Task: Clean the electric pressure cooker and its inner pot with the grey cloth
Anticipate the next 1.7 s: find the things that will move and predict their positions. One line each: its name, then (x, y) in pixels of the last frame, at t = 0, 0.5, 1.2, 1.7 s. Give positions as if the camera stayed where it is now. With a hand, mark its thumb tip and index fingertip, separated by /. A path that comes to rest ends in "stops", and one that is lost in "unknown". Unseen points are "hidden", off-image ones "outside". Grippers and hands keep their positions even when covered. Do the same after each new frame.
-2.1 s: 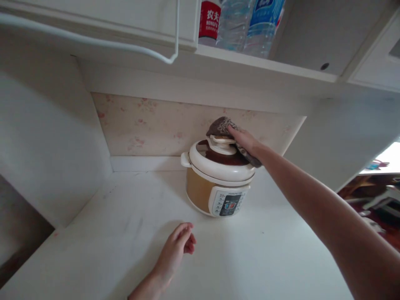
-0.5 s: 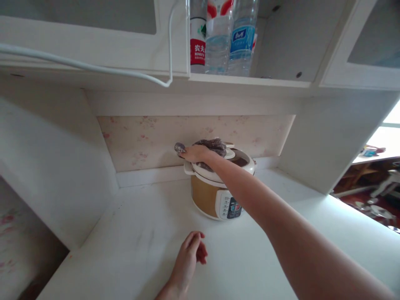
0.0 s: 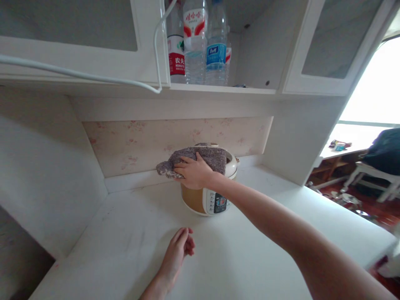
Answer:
grey patterned cloth: (195, 162) (207, 178) (282, 240) (300, 239)
left hand: (190, 228)/(193, 234) (194, 230)/(195, 235) (203, 228)/(203, 235) (198, 212)/(197, 215)
right hand: (176, 179)/(174, 173) (202, 197)/(192, 193) (300, 276)/(279, 257) (267, 203)/(268, 210)

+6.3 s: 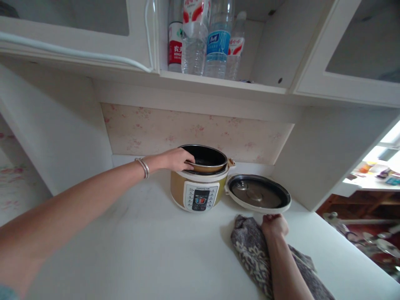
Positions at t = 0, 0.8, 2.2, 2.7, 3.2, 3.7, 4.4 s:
grey patterned cloth: (266, 257) (266, 257) (266, 257) (266, 257) (266, 257) (289, 280) (276, 265)
gold inner pot with black lining: (202, 159) (198, 135) (117, 175) (115, 178) (115, 188) (119, 194) (127, 194)
left hand: (193, 168)/(194, 168) (190, 121)/(192, 119) (119, 174)/(125, 174) (111, 188)/(121, 186) (119, 201)/(122, 201) (110, 203)/(113, 198) (103, 199)/(101, 189)
right hand: (273, 211)/(278, 216) (268, 211)/(272, 211) (276, 217)/(277, 218) (272, 214)/(271, 213) (279, 215)/(281, 218) (230, 271)/(240, 249) (243, 283)/(252, 263)

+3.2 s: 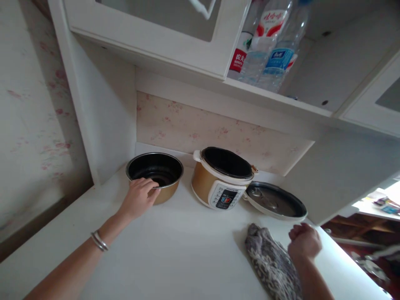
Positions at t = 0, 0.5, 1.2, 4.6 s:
grey patterned cloth: (273, 265) (293, 281) (282, 266) hidden
gold inner pot with black lining: (155, 176) (164, 182) (165, 183) (168, 183)
left hand: (160, 189)/(159, 189) (157, 190)/(157, 185) (147, 184)/(142, 175) (144, 182)/(140, 173)
right hand: (302, 224)/(302, 227) (251, 265)/(258, 248) (264, 276)/(270, 261) unknown

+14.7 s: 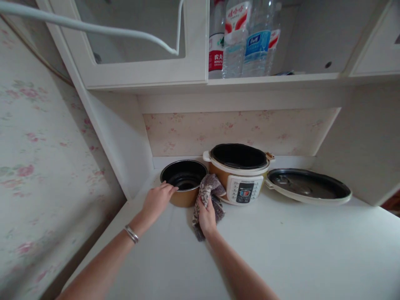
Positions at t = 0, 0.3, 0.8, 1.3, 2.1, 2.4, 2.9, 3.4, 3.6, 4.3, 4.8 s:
left hand: (176, 189)/(176, 191) (175, 189)/(178, 182) (180, 193)/(181, 190) (172, 190)/(170, 189) (171, 192)/(172, 188) (163, 184)/(166, 178) (176, 195)/(178, 187) (170, 189)/(171, 186) (168, 189)/(171, 182) (166, 194)/(170, 186) (168, 198)/(169, 193)

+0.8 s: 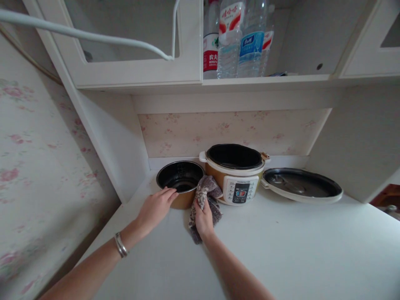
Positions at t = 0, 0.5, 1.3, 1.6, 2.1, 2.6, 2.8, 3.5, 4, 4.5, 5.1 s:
left hand: (176, 194)/(177, 191) (167, 192)/(166, 190) (167, 194)/(168, 189) (158, 185)/(162, 179) (172, 196)/(174, 188) (166, 190)/(167, 187) (164, 190)/(167, 183) (161, 196)/(165, 187) (163, 200)/(165, 195) (155, 190)/(159, 185) (157, 192)/(161, 185)

